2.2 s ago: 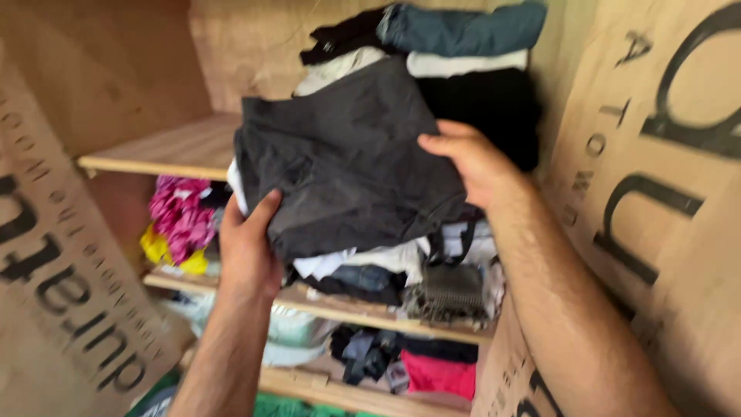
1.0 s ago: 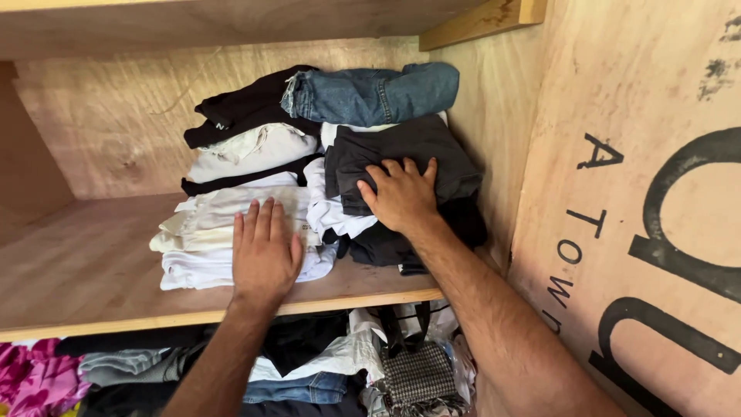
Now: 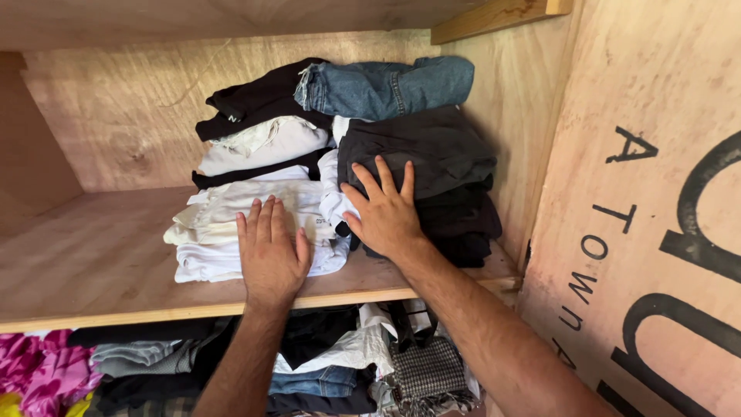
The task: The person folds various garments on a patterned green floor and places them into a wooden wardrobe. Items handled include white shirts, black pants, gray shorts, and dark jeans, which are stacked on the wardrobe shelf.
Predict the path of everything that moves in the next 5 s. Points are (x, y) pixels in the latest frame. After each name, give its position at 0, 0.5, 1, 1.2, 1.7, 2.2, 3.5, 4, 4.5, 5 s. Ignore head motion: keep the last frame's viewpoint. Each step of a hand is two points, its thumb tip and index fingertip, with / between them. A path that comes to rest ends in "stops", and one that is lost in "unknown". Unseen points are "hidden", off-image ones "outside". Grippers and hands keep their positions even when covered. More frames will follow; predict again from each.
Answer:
left hand: (303, 230)/(279, 200) (293, 235)/(276, 206) (234, 385)/(208, 348) outside unknown
right hand: (346, 213)/(344, 184) (319, 263)/(312, 227) (276, 374)/(264, 331) outside outside outside outside outside outside unknown

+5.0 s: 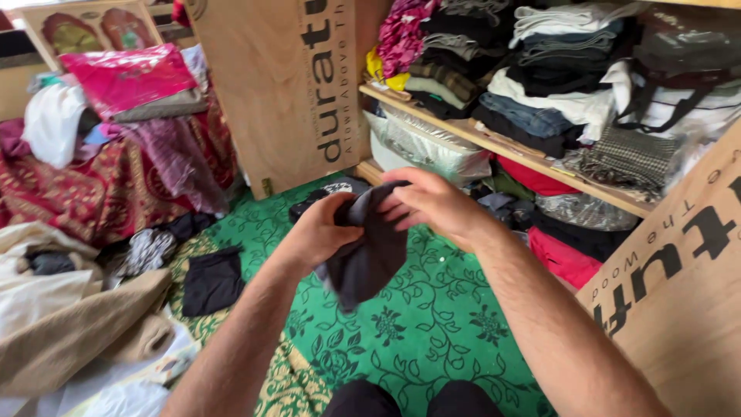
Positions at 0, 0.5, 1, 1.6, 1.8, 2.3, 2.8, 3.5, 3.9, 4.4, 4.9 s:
gray shorts: (365, 249) (420, 139) outside outside outside outside outside outside hidden hidden hidden
left hand: (372, 232)/(368, 202) (398, 139)/(404, 132) outside outside outside outside outside outside (338, 21)/outside (157, 121)/(117, 101) outside
right hand: (396, 192)/(382, 179) (448, 146)/(444, 138) outside outside outside outside outside outside (387, 24)/outside (259, 115)/(230, 80) (141, 184)/(100, 153)

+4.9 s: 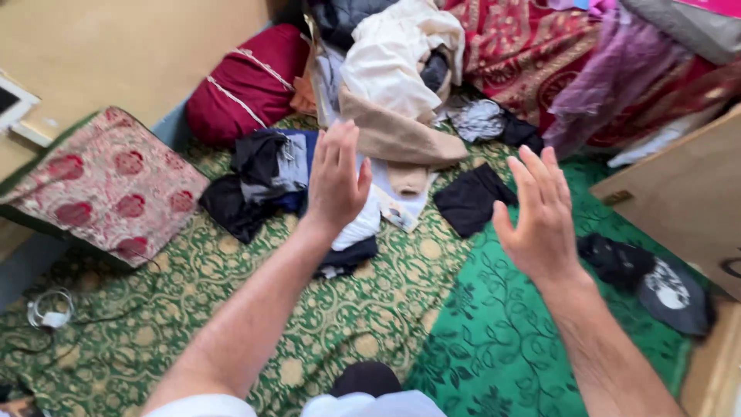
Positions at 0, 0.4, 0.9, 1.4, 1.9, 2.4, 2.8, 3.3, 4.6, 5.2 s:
stack of blue, gray and black clothes: (276, 164) (276, 164) (276, 164) (276, 164) (281, 166) (282, 173) (278, 172) (360, 203) (520, 356) (520, 356)
left hand: (367, 160)/(358, 129) (342, 167)/(329, 139) (275, 174)/(256, 148) (261, 150)/(259, 141) (287, 169)/(269, 148) (282, 179)/(267, 159) (264, 173)/(253, 157) (339, 209)/(330, 188) (470, 296)/(479, 272) (266, 201)/(257, 186)
right hand: (499, 204)/(511, 160) (472, 190)/(475, 151) (380, 154)/(373, 114) (320, 155)/(321, 132) (305, 160)/(317, 169) (300, 166)/(301, 171) (277, 161)/(280, 170) (364, 204)/(371, 204) (497, 314)/(512, 295) (307, 213)/(305, 190)

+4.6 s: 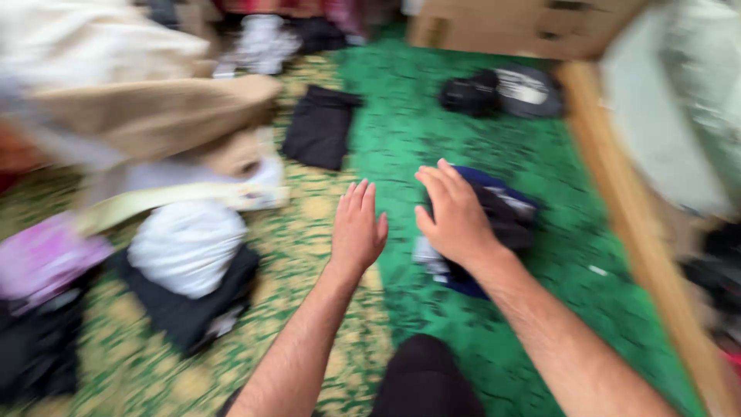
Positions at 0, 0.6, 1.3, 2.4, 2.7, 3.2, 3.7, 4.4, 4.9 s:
shiny black folded garment: (35, 353) (35, 353) (63, 361) outside (76, 266) (313, 229) (393, 243) (479, 227) (471, 226)
bundle of pink and black garments: (49, 264) (49, 264) (46, 265) (221, 238) (374, 242) (508, 226) (484, 236) hidden hidden
left hand: (383, 218)/(372, 185) (31, 321)/outside (33, 376)/(44, 405) outside (39, 284)/(17, 289) (303, 240)/(292, 228) (409, 249)/(400, 237) (378, 250)/(367, 237) (256, 293)/(234, 265)
right hand: (419, 210)/(417, 175) (92, 288)/(56, 261) (79, 295)/(25, 276) (177, 237)/(171, 220) (360, 220)/(360, 199) (491, 241)/(520, 206) (502, 255)/(507, 238) (519, 258)/(533, 242) (369, 261)/(359, 240)

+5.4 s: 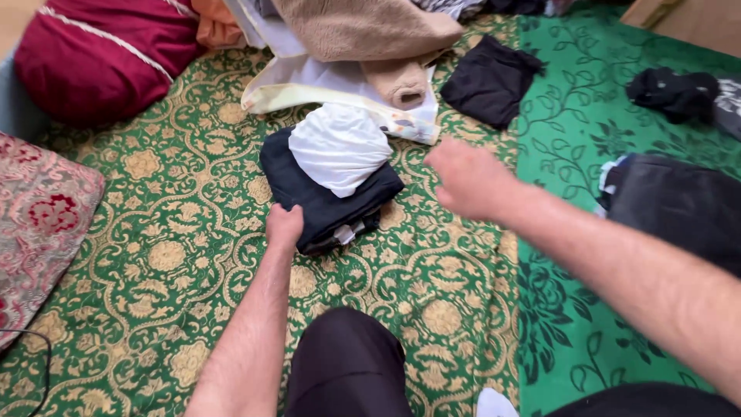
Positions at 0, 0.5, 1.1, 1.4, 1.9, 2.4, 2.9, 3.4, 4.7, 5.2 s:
white shirt: (339, 147) (336, 144) (437, 152) (555, 152) (692, 227) stops
folded dark jeans: (326, 199) (318, 191) (352, 157) (415, 160) (492, 189) (553, 191) outside outside hidden hidden
left hand: (300, 207)/(286, 206) (301, 189)/(296, 188) (341, 181)/(328, 171) (388, 180)/(376, 164) (434, 188)/(425, 162) (515, 139)/(497, 140) (618, 147)/(566, 144) (580, 79)/(607, 99) unknown
right hand: (439, 191)/(435, 166) (374, 178)/(347, 148) (444, 116)/(438, 119) (575, 122)/(558, 115) outside (571, 312)/(589, 181) outside outside unknown

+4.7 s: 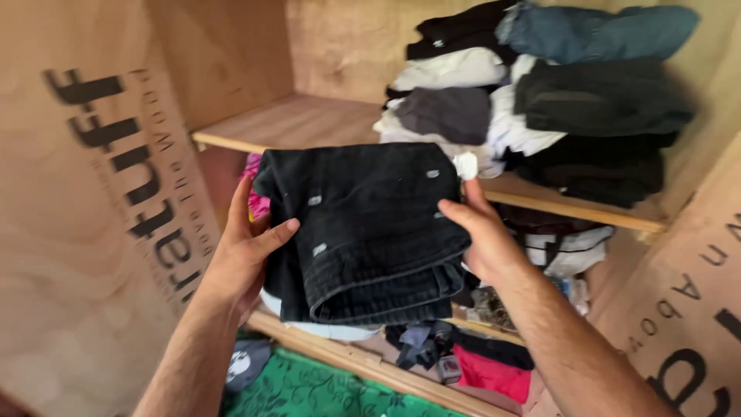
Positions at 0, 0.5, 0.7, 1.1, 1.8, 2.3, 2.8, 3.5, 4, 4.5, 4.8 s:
folded dark jeans: (365, 229) (425, 124) (442, 88) (435, 110) (435, 112) (441, 98) (439, 100) hidden hidden hidden hidden
left hand: (295, 223)/(249, 179) (369, 122)/(360, 83) (385, 77)/(386, 42) (372, 106)/(372, 96) (390, 136)/(384, 106) (391, 138)/(385, 109) (388, 133)/(382, 109) (356, 272)/(341, 245) outside outside outside
right hand: (437, 204)/(457, 163) (477, 119)/(514, 76) (490, 77)/(528, 37) (459, 70)/(457, 66) (438, 93)/(439, 86) (424, 136)/(436, 95) (423, 138)/(434, 99) (396, 267)/(394, 236) outside outside outside

